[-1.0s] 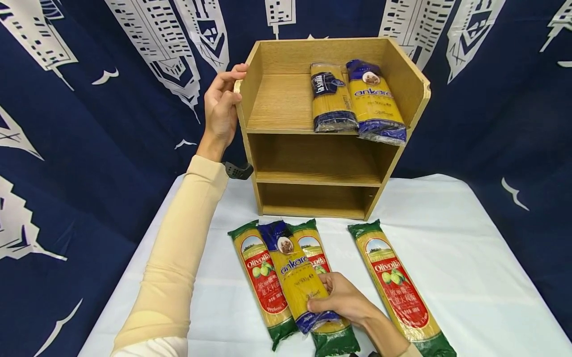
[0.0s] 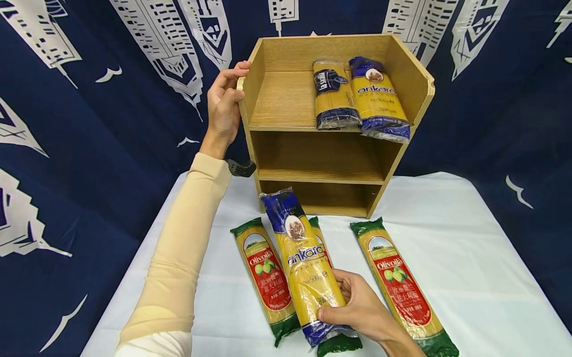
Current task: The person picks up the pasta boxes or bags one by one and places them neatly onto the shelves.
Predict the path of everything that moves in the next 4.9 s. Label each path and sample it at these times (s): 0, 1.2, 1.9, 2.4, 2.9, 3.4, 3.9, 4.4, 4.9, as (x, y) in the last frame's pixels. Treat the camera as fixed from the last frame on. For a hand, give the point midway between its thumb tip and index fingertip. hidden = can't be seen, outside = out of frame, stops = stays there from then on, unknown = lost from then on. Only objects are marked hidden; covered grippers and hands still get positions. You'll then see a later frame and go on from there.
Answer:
yellow and blue Ankara spaghetti bag: (307, 266) (310, 209) (301, 174) (299, 152) (295, 135) (294, 120) stops
right hand: (320, 294) (321, 247) (308, 209) (304, 179) (299, 155) (295, 139) (299, 149) (311, 162) (307, 154)

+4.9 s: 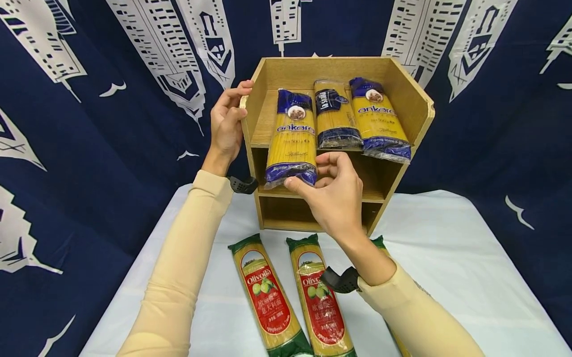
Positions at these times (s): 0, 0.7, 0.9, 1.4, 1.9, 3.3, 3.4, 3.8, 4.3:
yellow and blue Ankara spaghetti bag: (293, 137) (293, 131) (293, 128) (294, 118) stops
right hand: (309, 171) (311, 164) (312, 161) (316, 153) (317, 150) (337, 183) (342, 188) (365, 205) (392, 229)

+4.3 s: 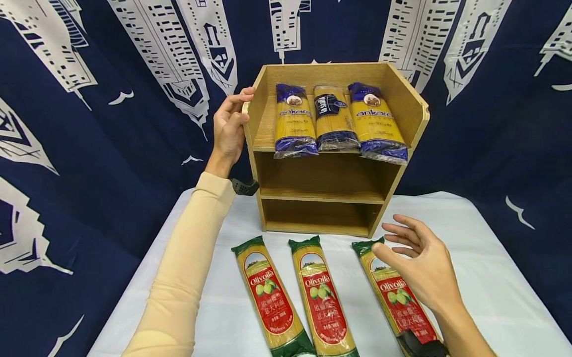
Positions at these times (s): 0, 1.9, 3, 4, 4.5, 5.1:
green and red Olivoila spaghetti bag: (399, 302) (401, 303) hidden hidden hidden (384, 263)
right hand: (390, 228) (426, 338) unknown

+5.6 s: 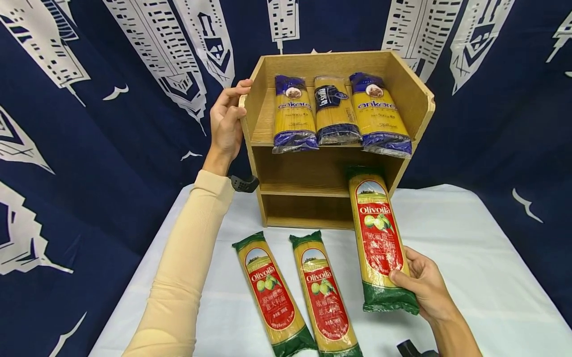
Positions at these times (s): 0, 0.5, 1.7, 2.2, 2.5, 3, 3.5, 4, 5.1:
green and red Olivoila spaghetti bag: (379, 236) (374, 210) (371, 200) (372, 201) (372, 200) (372, 200) (369, 189) (366, 176) (365, 168)
right hand: (394, 259) (389, 231) (397, 238) (398, 254) (390, 270) (378, 262) (375, 246) (371, 226) (370, 216)

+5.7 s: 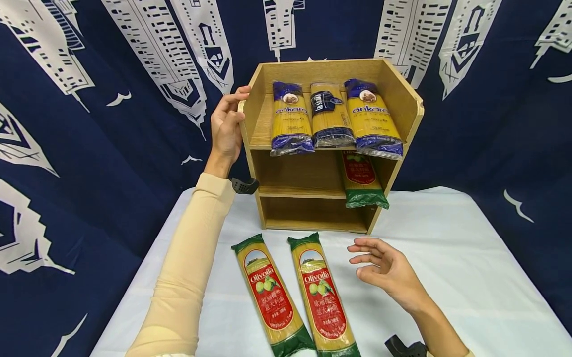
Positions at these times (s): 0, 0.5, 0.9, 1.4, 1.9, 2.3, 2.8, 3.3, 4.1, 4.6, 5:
green and red Olivoila spaghetti bag: (323, 299) (323, 299) (323, 299) (321, 299) (322, 298) (325, 298) (325, 300) (331, 301) (335, 290) (334, 264) (332, 243)
right hand: (361, 255) (344, 286) (338, 303) (336, 310) (336, 320) (336, 321) (335, 323) (344, 322) (349, 318) (343, 285) (340, 265)

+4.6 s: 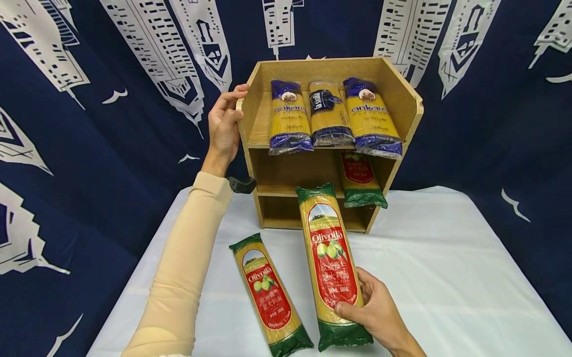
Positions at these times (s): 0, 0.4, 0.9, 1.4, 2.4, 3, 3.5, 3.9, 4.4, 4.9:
green and red Olivoila spaghetti bag: (333, 264) (331, 243) (329, 222) (326, 205) (325, 197) (326, 197) (326, 197) (326, 196) (326, 187) (325, 175)
right hand: (342, 285) (339, 264) (336, 241) (332, 224) (340, 224) (349, 243) (344, 262) (328, 263) (327, 245) (326, 224)

